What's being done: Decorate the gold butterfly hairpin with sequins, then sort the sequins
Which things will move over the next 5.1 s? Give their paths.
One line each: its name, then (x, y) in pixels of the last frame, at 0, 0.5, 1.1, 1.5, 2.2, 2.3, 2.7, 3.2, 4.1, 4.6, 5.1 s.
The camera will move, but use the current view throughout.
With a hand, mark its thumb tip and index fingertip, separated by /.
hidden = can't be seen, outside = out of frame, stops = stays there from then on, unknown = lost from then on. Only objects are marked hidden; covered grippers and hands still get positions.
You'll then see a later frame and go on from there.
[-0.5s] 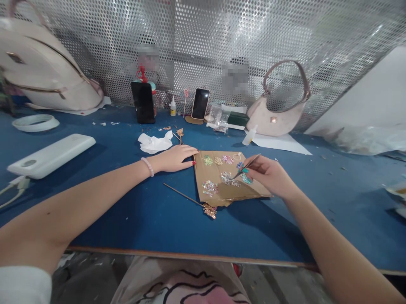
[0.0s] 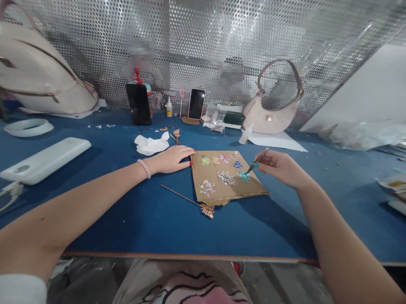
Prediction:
metal tweezers: (256, 162) (222, 174) (217, 178) (217, 178) (247, 164) (251, 162) (253, 162) (218, 181) (220, 181) (217, 187) (217, 186)
right hand: (253, 165)/(255, 161) (224, 178)/(221, 176) (217, 183)/(214, 183) (216, 184)/(214, 183) (243, 167)/(245, 164) (248, 166)/(249, 163) (251, 164)/(252, 161) (218, 186)/(216, 186) (217, 187)/(215, 186) (218, 190)/(215, 189) (218, 188)/(219, 190)

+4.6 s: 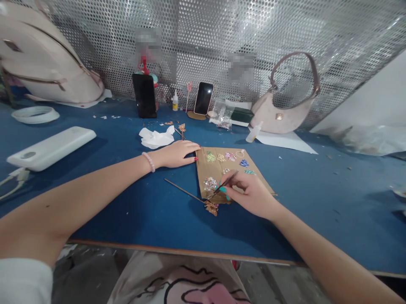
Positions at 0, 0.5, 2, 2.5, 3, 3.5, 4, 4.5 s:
metal tweezers: (223, 185) (224, 184) (252, 164) (254, 165) (254, 164) (232, 179) (227, 175) (223, 177)
right hand: (224, 189)/(221, 187) (224, 187)/(225, 188) (252, 167)/(250, 166) (254, 168)/(252, 167) (257, 165)/(254, 165) (234, 181)/(230, 181) (228, 179)/(224, 179) (222, 180)/(219, 182)

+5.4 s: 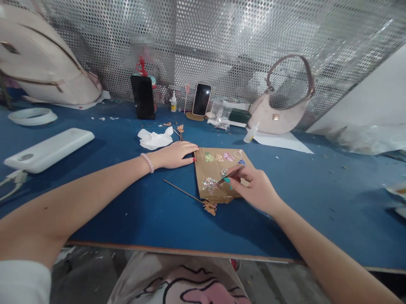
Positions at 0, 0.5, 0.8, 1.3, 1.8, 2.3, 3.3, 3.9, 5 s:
metal tweezers: (229, 176) (228, 175) (229, 175) (228, 175) (228, 175) (228, 175) (230, 159) (219, 145) (212, 166)
right hand: (229, 179)/(227, 182) (229, 178)/(227, 181) (229, 178)/(227, 180) (228, 179)/(228, 182) (228, 178)/(226, 179) (229, 178)/(227, 180) (230, 162)/(230, 158) (220, 147)/(219, 145) (216, 169)/(212, 170)

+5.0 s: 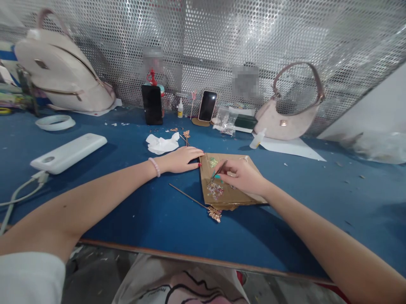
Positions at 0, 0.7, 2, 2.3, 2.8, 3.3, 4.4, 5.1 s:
metal tweezers: (217, 172) (220, 156) (217, 175) (218, 175) (218, 175) (219, 174) (224, 155) (221, 174)
right hand: (221, 175)/(217, 176) (222, 157)/(220, 156) (220, 176)/(216, 177) (220, 178)/(216, 179) (220, 177)/(215, 177) (221, 177)/(216, 178) (225, 158)/(223, 158) (222, 177)/(218, 178)

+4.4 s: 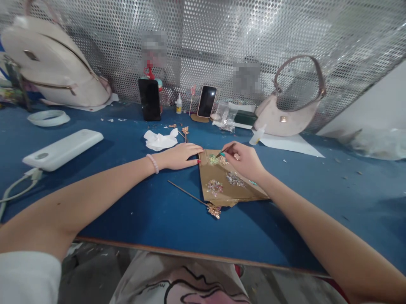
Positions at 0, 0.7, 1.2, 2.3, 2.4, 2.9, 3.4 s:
metal tweezers: (223, 151) (220, 170) (218, 174) (224, 152) (226, 153) (222, 166) (221, 167)
right hand: (225, 154)/(223, 154) (221, 174)/(217, 174) (219, 179)/(215, 179) (226, 154)/(226, 152) (226, 157)/(226, 155) (222, 170)/(223, 171) (222, 170)/(223, 171)

